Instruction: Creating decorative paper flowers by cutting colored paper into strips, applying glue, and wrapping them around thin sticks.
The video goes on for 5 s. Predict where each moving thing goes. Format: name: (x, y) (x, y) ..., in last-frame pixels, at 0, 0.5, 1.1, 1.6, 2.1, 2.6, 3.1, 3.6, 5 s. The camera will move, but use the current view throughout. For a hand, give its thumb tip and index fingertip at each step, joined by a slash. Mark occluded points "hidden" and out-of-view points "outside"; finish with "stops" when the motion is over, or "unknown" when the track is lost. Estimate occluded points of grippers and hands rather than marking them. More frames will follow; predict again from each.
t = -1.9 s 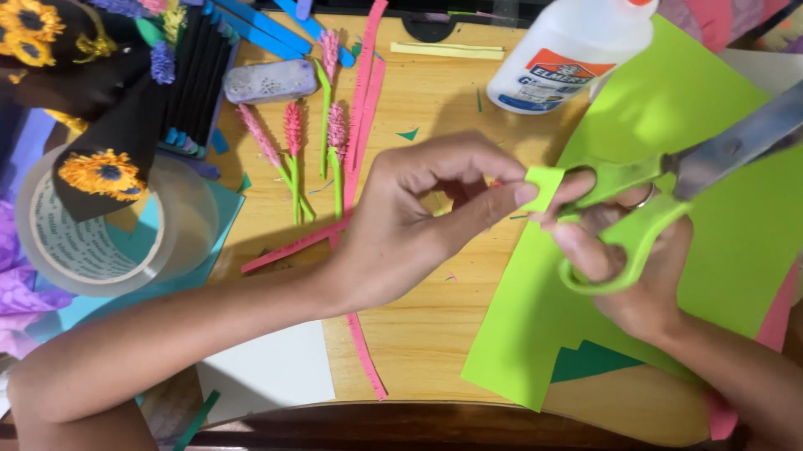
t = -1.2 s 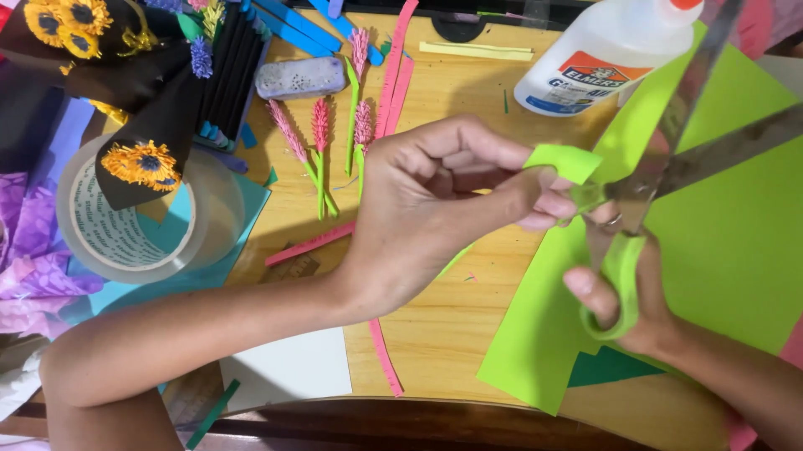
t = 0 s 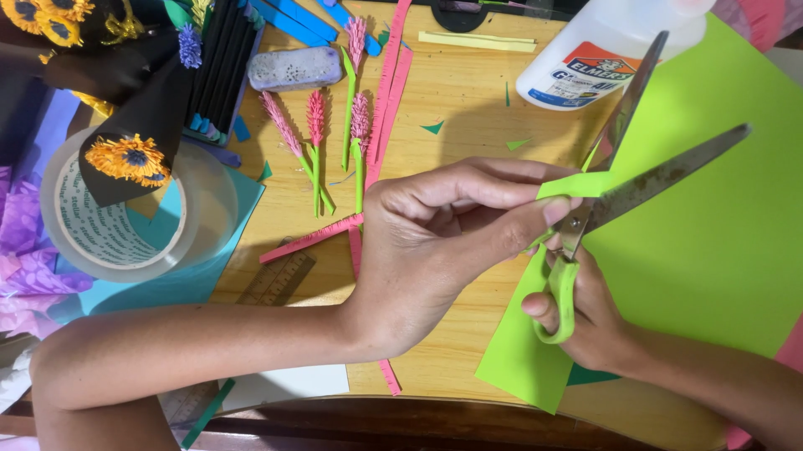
green-handled scissors: (576, 223) (572, 221) (696, 179) (707, 168) (631, 178) (588, 212) (580, 202) (566, 191) (670, 163)
small green paper leaf piece: (575, 185) (572, 183) (555, 192) (558, 222) (582, 157) (595, 177) (585, 163) (549, 146) (564, 228)
left hand: (545, 223)/(544, 201) (542, 220)/(541, 198) (543, 205)/(535, 208) (541, 229)/(591, 190) (561, 171)/(580, 157) (564, 193)/(583, 188) (565, 174)/(569, 192) (537, 142)/(513, 182) (545, 223)/(581, 227)
right hand: (531, 301)/(517, 232) (519, 287)/(514, 263) (580, 229)/(592, 242) (571, 225)/(571, 226) (581, 269)/(548, 228) (565, 308)/(527, 244) (558, 293)/(527, 244) (539, 274)/(535, 243) (564, 235)/(570, 228)

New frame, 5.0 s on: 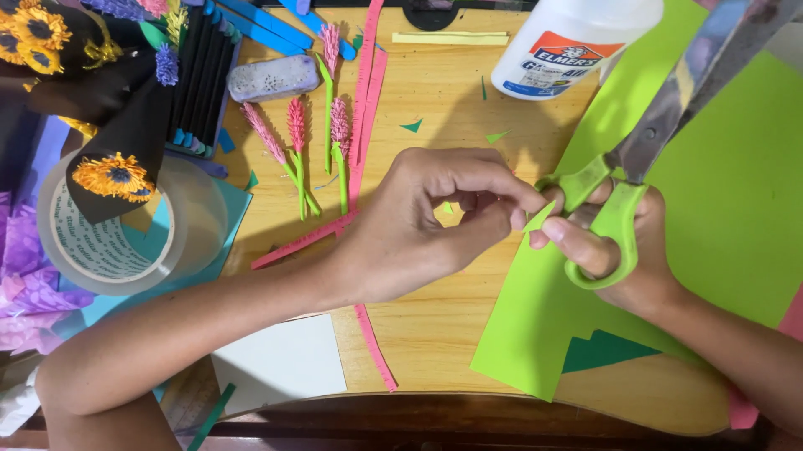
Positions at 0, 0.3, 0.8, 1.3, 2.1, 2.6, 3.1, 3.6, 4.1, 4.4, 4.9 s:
green-handled scissors: (644, 144) (650, 136) (626, 164) (556, 192) (565, 189) (558, 181) (548, 169) (538, 165) (543, 153) (563, 131) (590, 146)
small green paper leaf piece: (541, 215) (547, 227) (543, 196) (499, 172) (480, 209) (482, 197) (480, 173) (483, 149) (473, 144) (490, 158) (525, 207)
left hand: (515, 212)/(548, 213) (545, 230)/(566, 222) (527, 199)/(530, 210) (469, 169)/(475, 191) (472, 198)/(461, 231) (462, 174)/(461, 201) (449, 163)/(458, 178) (466, 139)/(435, 172) (449, 139)/(446, 169) (485, 152)/(457, 185) (514, 212)/(508, 224)
right hand: (545, 223)/(552, 216) (552, 227)/(545, 222) (562, 236)/(545, 216) (522, 284)/(526, 234) (533, 285)/(533, 228) (530, 282)/(508, 232) (519, 268)/(507, 237) (514, 260)/(507, 240) (513, 243)/(515, 234) (523, 216)/(526, 223) (524, 225)/(531, 209)

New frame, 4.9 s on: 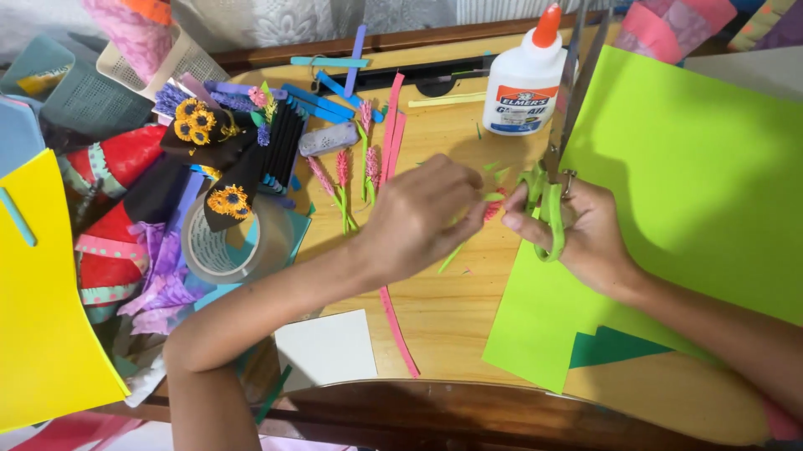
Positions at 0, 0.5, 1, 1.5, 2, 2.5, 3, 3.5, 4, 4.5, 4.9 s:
green-handled scissors: (552, 157) (548, 163) (553, 160) (511, 198) (499, 202) (499, 198) (500, 185) (588, 132) (600, 256) stops
small green paper leaf piece: (493, 197) (505, 207) (501, 217) (482, 152) (474, 166) (475, 163) (468, 152) (480, 166) (481, 163) (474, 147) (465, 126)
left hand: (485, 201)/(482, 210) (488, 209)/(503, 188) (492, 215)/(492, 213) (474, 167)/(477, 170) (466, 185)/(472, 191) (468, 181)/(473, 184) (463, 165)/(464, 171) (475, 172)/(470, 182) (477, 165)/(480, 179) (469, 150)/(472, 162) (462, 135)/(467, 136)
right hand: (508, 221)/(514, 209) (508, 223)/(514, 215) (508, 220)/(512, 208) (498, 256)/(483, 227) (493, 264)/(478, 243) (491, 258)/(482, 246) (491, 247)/(490, 246) (573, 199)/(568, 177) (683, 265)/(650, 214) (587, 212)/(565, 207) (464, 235)/(475, 229)

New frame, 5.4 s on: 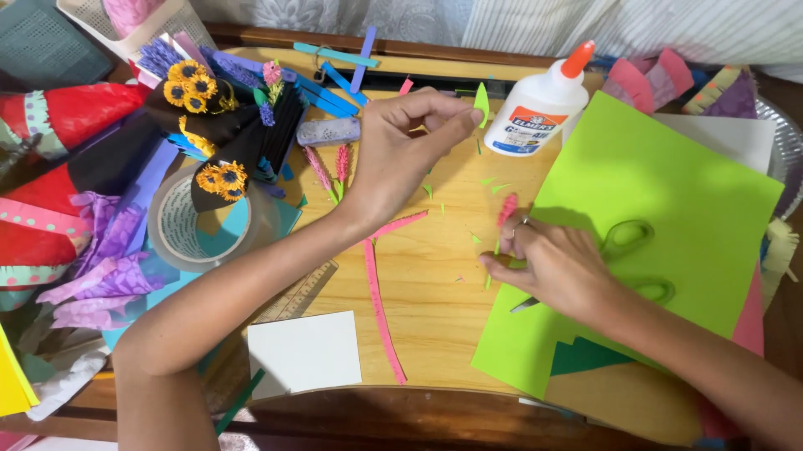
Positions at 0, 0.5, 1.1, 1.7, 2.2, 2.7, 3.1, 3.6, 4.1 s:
small green paper leaf piece: (482, 104) outside outside (801, 9) (797, 3) outside (776, 10) (527, 164) (507, 179)
pink paper flower with green stem: (501, 232) (656, 84) outside hidden hidden hidden (729, 45) (531, 161) (509, 175)
left hand: (475, 113)/(477, 118) outside/(520, 10) (757, 80)/(767, 75) (764, 66)/(768, 54) (780, 55)/(791, 26) (751, 47)/(769, 9) (717, 44)/(739, 1) (519, 175)/(523, 158) (502, 191)/(503, 178)
right hand: (487, 260)/(516, 256) (618, 132)/(650, 122) (730, 89)/outside (726, 75)/(767, 23) (728, 39)/(728, 25) (734, 35)/(708, 110) (694, 50)/(710, 58) (515, 185)/(521, 177) (499, 190)/(503, 197)

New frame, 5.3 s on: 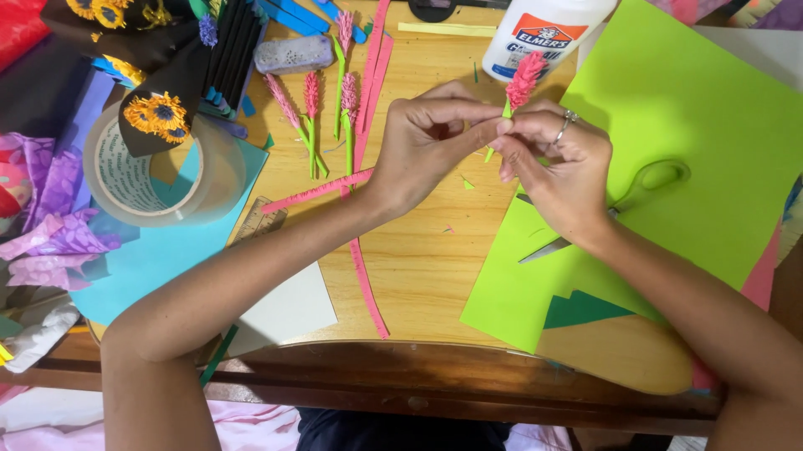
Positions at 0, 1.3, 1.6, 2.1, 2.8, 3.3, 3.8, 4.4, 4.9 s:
small green paper leaf piece: (507, 111) (504, 128) (509, 136) (526, 125) (532, 150) (522, 152) (504, 118) (506, 123) (511, 125)
pink paper flower with green stem: (511, 108) (507, 126) (514, 133) (531, 120) (536, 143) (524, 146) (509, 115) (512, 121) (518, 124)
left hand: (502, 129)/(505, 111) (504, 136)/(505, 137) (510, 145)/(508, 144) (511, 145)/(517, 140) (510, 173)/(527, 161) (514, 167)/(526, 158) (500, 130)/(506, 117) (493, 123)/(496, 113) (494, 115)/(498, 113)
right hand: (493, 139)/(499, 132) (502, 139)/(499, 130) (503, 143)/(498, 123) (524, 137)/(514, 124) (536, 157)/(513, 157) (532, 147)/(506, 116) (521, 133)/(519, 107) (516, 136)/(517, 127) (526, 133)/(516, 124)

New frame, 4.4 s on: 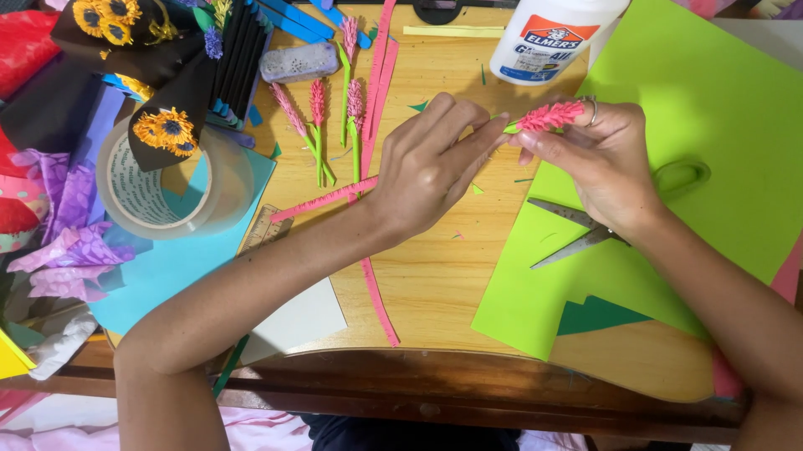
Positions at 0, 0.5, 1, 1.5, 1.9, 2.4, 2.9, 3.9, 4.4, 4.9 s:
small green paper leaf piece: (512, 129) (516, 131) (512, 129) (510, 128) (513, 130) (516, 136) (514, 136) (519, 140) (517, 135) (521, 145)
pink paper flower with green stem: (518, 127) (524, 130) (520, 128) (518, 128) (520, 130) (523, 134) (521, 131) (526, 139) (526, 129) (529, 144)
left hand: (498, 130)/(501, 120) (499, 122)/(503, 120) (506, 123)/(498, 117) (495, 119)/(498, 113) (497, 122)/(499, 117) (500, 131)/(507, 122) (504, 143)/(516, 123) (509, 145)/(518, 129) (507, 142)/(515, 115) (510, 148)/(516, 131)
right hand: (523, 140)/(524, 131) (533, 138)/(522, 128) (525, 136)/(523, 116) (524, 134)/(518, 119) (532, 142)/(520, 123) (530, 145)/(520, 130) (535, 140)/(533, 138) (538, 148)/(535, 126) (536, 141)/(534, 132) (545, 151)/(527, 134)

